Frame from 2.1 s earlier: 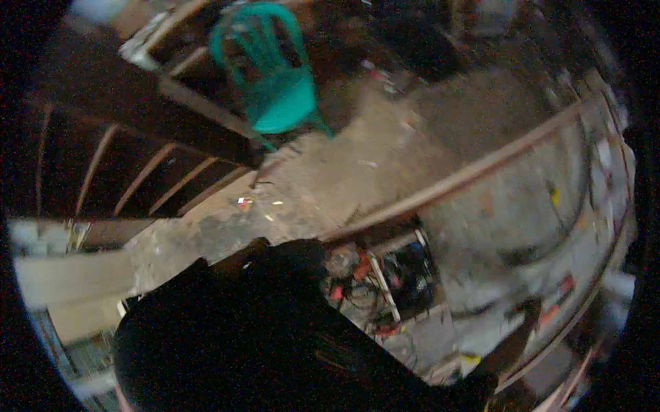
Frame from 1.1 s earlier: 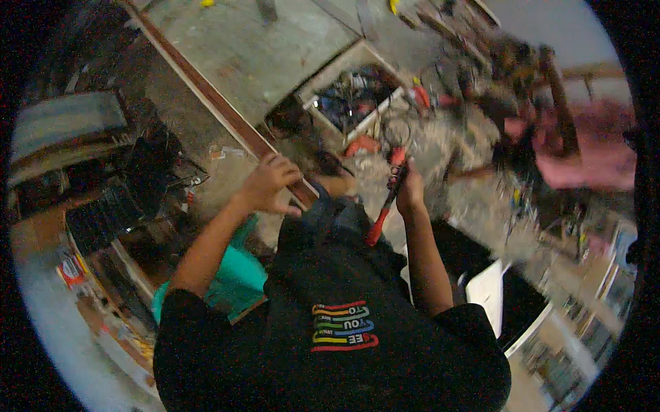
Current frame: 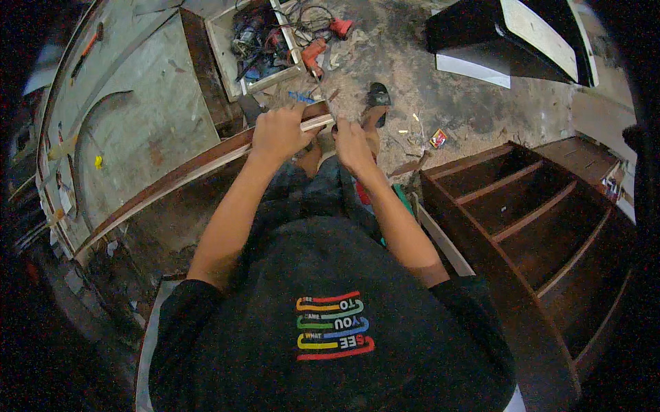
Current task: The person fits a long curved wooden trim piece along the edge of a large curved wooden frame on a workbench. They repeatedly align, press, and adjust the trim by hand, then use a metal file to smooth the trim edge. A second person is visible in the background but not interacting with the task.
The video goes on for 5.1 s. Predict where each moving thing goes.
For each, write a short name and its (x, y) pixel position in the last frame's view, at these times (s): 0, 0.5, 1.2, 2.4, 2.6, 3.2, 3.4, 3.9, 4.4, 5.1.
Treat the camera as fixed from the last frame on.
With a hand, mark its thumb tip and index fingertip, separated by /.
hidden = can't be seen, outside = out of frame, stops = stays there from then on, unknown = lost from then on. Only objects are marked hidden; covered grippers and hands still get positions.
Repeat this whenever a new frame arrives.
metal file with red handle: (343, 142) (358, 155) (347, 145) (347, 132) (347, 130) (330, 144) (342, 146) (364, 147) (352, 125) (432, 107)
left hand: (317, 130)/(300, 110) (319, 124)/(300, 106) (314, 123)/(302, 106) (323, 143)/(322, 120) (322, 145)/(325, 126) (315, 157)/(300, 157) (311, 147)/(296, 152) (304, 170)/(308, 159) (318, 130)/(314, 111) (309, 158)/(300, 151)
right hand: (335, 128)/(338, 122) (357, 153)/(356, 158) (336, 124)/(342, 118) (345, 163)/(341, 142) (344, 161)/(338, 143) (347, 146)/(340, 170) (352, 146)/(350, 171) (358, 119)/(348, 126) (350, 110)/(341, 128) (429, 92)/(423, 90)

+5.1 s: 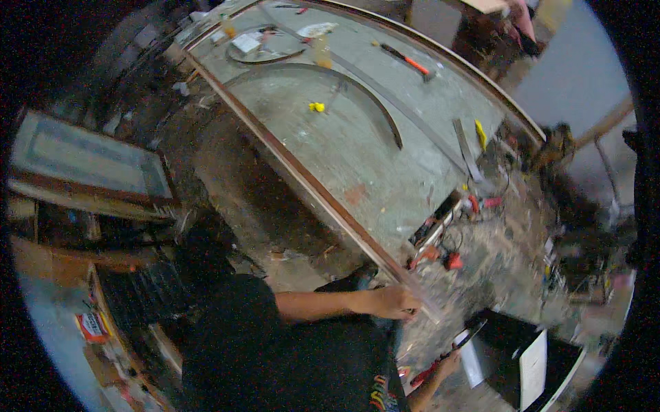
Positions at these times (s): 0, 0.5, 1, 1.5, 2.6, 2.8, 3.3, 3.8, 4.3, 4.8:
metal file with red handle: (450, 353) (428, 218) (257, 148) (225, 75) (199, 52) stops
left hand: (409, 321)/(409, 312) (305, 275)/(303, 266) (221, 280)/(223, 281) (218, 199)/(220, 201) (184, 52)/(183, 52) (179, 51)/(186, 50) (178, 54)/(186, 53) stops
right hand: (459, 347)/(456, 342) (430, 227)/(424, 237) (257, 154)/(262, 151) (223, 73)/(226, 79) (198, 50)/(201, 54) stops

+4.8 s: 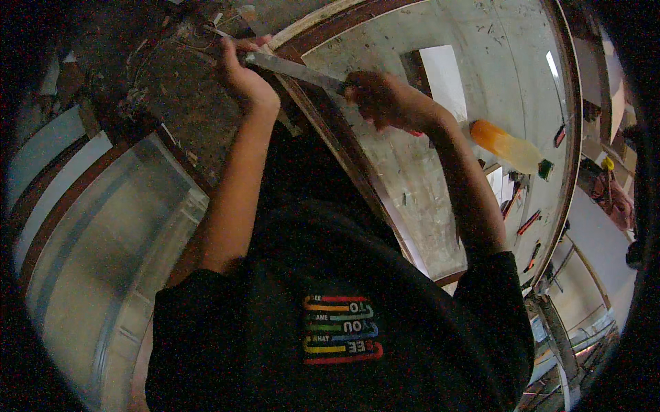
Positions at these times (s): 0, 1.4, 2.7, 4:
metal file with red handle: (330, 83) (330, 94) (312, 87) (331, 114)
left hand: (217, 44)/(247, 43) (209, 58)/(224, 49) (206, 91)/(254, 55) (286, 132)/(284, 88)
right hand: (345, 91)/(350, 102) (349, 105)/(324, 81) (355, 114)/(327, 88) (367, 146)/(342, 110)

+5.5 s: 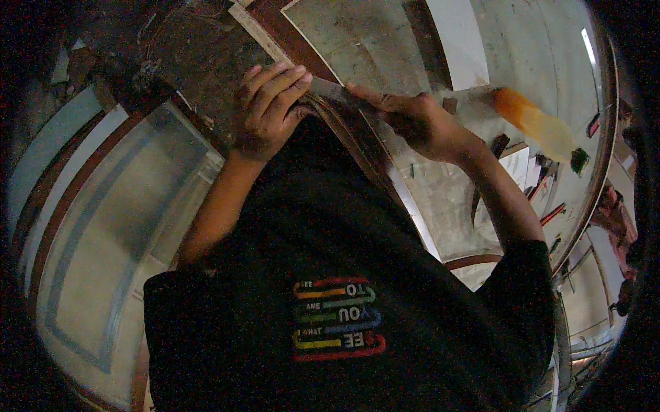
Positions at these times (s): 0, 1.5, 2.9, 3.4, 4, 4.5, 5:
metal file with red handle: (345, 97) (362, 123) (339, 82) (328, 98) (326, 111) (341, 118) (328, 127)
left hand: (292, 99)/(299, 85) (314, 124)/(317, 113) (286, 98)/(293, 70) (273, 106)/(276, 92) (307, 123)/(287, 96) (314, 120)/(306, 119) (307, 130)/(288, 122)
right hand: (386, 122)/(358, 98) (404, 142)/(372, 122) (405, 106)/(369, 87) (394, 113)/(353, 93) (386, 132)/(343, 115) (397, 131)/(359, 114) (386, 143)/(350, 125)

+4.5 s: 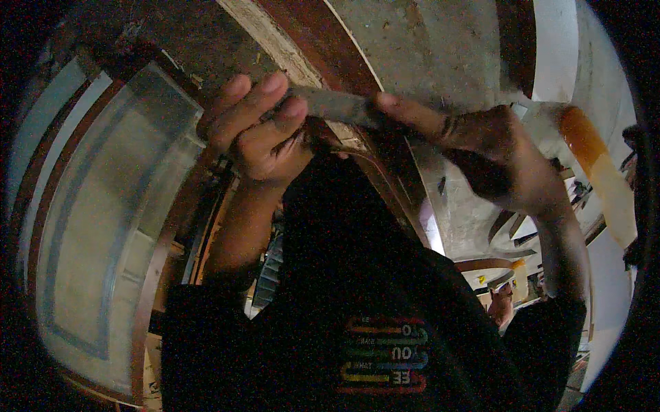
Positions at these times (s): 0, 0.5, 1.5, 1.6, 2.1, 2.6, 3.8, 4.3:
metal file with red handle: (363, 111) (338, 121) (508, 136) (509, 137) (497, 111) (490, 112) (401, 133) (388, 148)
left hand: (315, 105)/(302, 108) (304, 118)/(271, 110) (361, 114)/(367, 100) (364, 121)/(370, 106) (350, 92)/(353, 75) (295, 16)/outside (339, 109)/(358, 110) (337, 105)/(358, 110)
right hand: (450, 145)/(398, 112) (426, 156)/(378, 127) (486, 179)/(518, 138) (488, 176)/(519, 139) (481, 147)/(506, 113) (477, 154)/(500, 119) (435, 156)/(414, 130) (416, 190)/(399, 146)

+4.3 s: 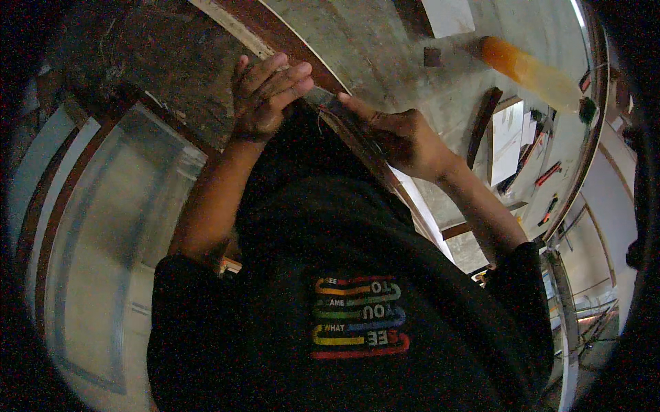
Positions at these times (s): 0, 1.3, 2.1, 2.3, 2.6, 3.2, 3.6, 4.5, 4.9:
metal file with red handle: (338, 108) (345, 112) (356, 113) (352, 112) (347, 110) (353, 118) (347, 122) (355, 134) (368, 132)
left hand: (293, 85)/(308, 83) (292, 95)/(315, 89) (303, 111)/(320, 102) (301, 107)/(317, 97) (318, 105)/(319, 91) (307, 107)/(325, 101) (303, 109)/(317, 95) (309, 119)/(336, 112) (310, 126)/(343, 119)
right hand: (373, 140)/(346, 105) (389, 143)/(355, 109) (403, 132)/(363, 104) (394, 133)/(363, 112) (382, 133)/(358, 108) (393, 147)/(368, 123) (378, 153)/(357, 124) (383, 168)/(365, 142) (398, 153)/(376, 130)

